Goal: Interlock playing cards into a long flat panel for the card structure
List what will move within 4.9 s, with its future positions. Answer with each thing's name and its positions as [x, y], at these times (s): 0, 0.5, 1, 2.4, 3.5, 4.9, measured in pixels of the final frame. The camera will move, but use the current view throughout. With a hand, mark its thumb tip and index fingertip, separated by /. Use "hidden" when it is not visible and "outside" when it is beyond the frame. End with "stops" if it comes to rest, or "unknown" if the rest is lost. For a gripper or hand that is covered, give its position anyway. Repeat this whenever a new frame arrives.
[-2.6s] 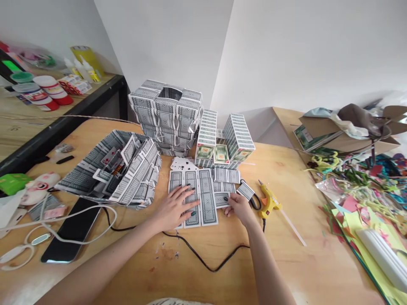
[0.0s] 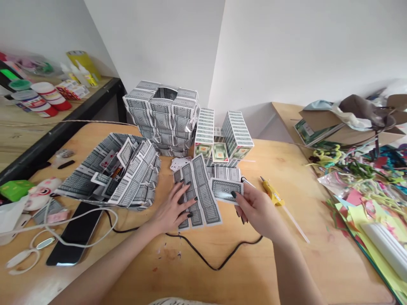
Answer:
interlocked playing card panel: [195, 194] [194, 199] hidden [193, 199] [193, 197] [211, 215]
playing card: [227, 191] [227, 198] [226, 199] [221, 198] [219, 197] [246, 213]
right hand: [234, 194]/[238, 203] [233, 201]/[237, 203] [230, 201]/[235, 203] [226, 200]/[231, 201] [226, 195]/[223, 193] [250, 185]/[252, 189]

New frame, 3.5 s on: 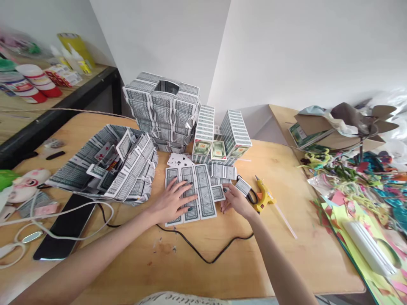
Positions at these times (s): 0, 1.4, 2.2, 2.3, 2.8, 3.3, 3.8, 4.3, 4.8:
interlocked playing card panel: [189, 194] [209, 211] [188, 203] [187, 204] [185, 204] [185, 203] [182, 198] stops
playing card: [218, 193] [252, 201] [215, 191] [214, 191] [209, 184] stops
playing card: hidden hidden [183, 165] [183, 165] [184, 166] [185, 162] [223, 191] [217, 202] [214, 200]
left hand: [189, 208]/[198, 198] [179, 204]/[181, 202] [190, 193]/[194, 183] [194, 197]/[197, 184] [194, 200]/[194, 186] [194, 199]/[196, 183] [197, 199]/[201, 183] [193, 192]/[198, 180] [199, 197]/[200, 180]
right hand: [222, 193]/[220, 191] [249, 182]/[251, 186] [215, 190]/[215, 185] [215, 188]/[215, 184] [190, 170]/[192, 168] [195, 166]/[197, 163] [233, 190]/[232, 191] [222, 198]/[219, 198] [218, 194]/[218, 197]

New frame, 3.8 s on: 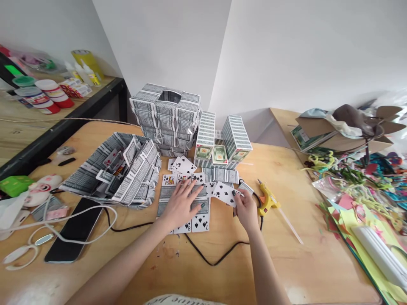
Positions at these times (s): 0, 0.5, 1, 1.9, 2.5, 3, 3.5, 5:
interlocked playing card panel: [185, 202] [184, 201] [184, 201] [184, 200] hidden hidden [183, 199] [218, 196]
playing card: [211, 189] [211, 189] [211, 189] [211, 189] [211, 189] [211, 189] [211, 189] [244, 184]
playing card: [225, 194] [218, 205] [216, 203] [214, 203] [214, 203] [213, 203] [213, 203] [249, 198]
right hand: [234, 193]/[234, 194] [224, 201]/[221, 201] [220, 197]/[220, 201] [213, 198]/[217, 203] [211, 202]/[212, 207] [210, 202]/[214, 207] [210, 203]/[213, 208] [244, 202]/[242, 200]

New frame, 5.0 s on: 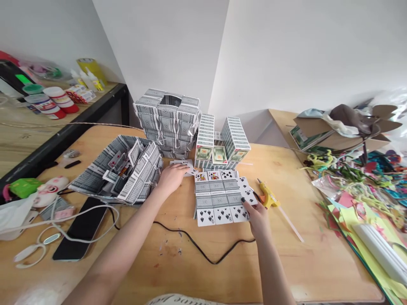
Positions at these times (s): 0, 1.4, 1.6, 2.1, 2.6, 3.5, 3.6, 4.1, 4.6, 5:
interlocked playing card panel: [218, 196] [209, 196] [209, 196] [209, 196] [207, 194] [211, 193] stops
playing card: [243, 183] [235, 187] stops
playing card: [249, 197] [238, 203] stops
spade playing card: [186, 169] [186, 199] [189, 196] [182, 185] [172, 193] [181, 187] stops
spade playing card: hidden [187, 202] [189, 200] [183, 188] [172, 203] [183, 198] stops
left hand: [183, 174]/[191, 170] [184, 198]/[182, 192] [185, 197]/[185, 195] [180, 187]/[178, 189] [165, 195]/[166, 199] [176, 188]/[175, 194] [176, 187]/[175, 194] [178, 183]/[174, 191] stops
right hand: [243, 201]/[242, 199] [198, 198]/[197, 198] [201, 198]/[200, 197] [202, 195]/[200, 190] [182, 216]/[192, 187] [199, 214]/[200, 190] [198, 214]/[199, 190] unknown

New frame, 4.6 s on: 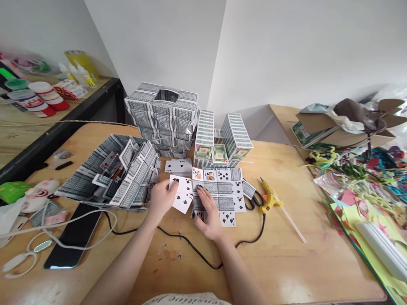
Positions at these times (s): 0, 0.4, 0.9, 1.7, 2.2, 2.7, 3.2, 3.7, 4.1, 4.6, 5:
left hand: [176, 183]/[174, 192] [175, 184]/[172, 194] [178, 186]/[172, 197] [179, 185]/[177, 193] [182, 182]/[180, 188] [182, 184]/[177, 191] [183, 184]/[180, 190] [184, 185]/[181, 190] [184, 185]/[184, 184] [184, 185]/[184, 184] [183, 186]/[182, 188]

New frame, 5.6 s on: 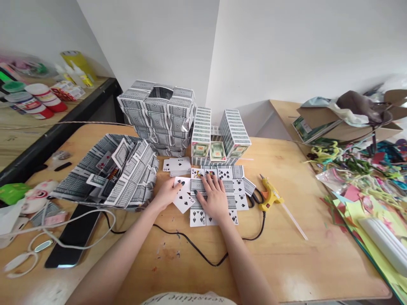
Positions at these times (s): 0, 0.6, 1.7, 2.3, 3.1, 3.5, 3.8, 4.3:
left hand: [184, 185]/[184, 184] [187, 184]/[187, 186] [172, 192]/[174, 188] [173, 192]/[176, 190] [177, 194]/[179, 190] [180, 201]/[180, 199] [182, 201]/[183, 198] [186, 201]/[186, 198]

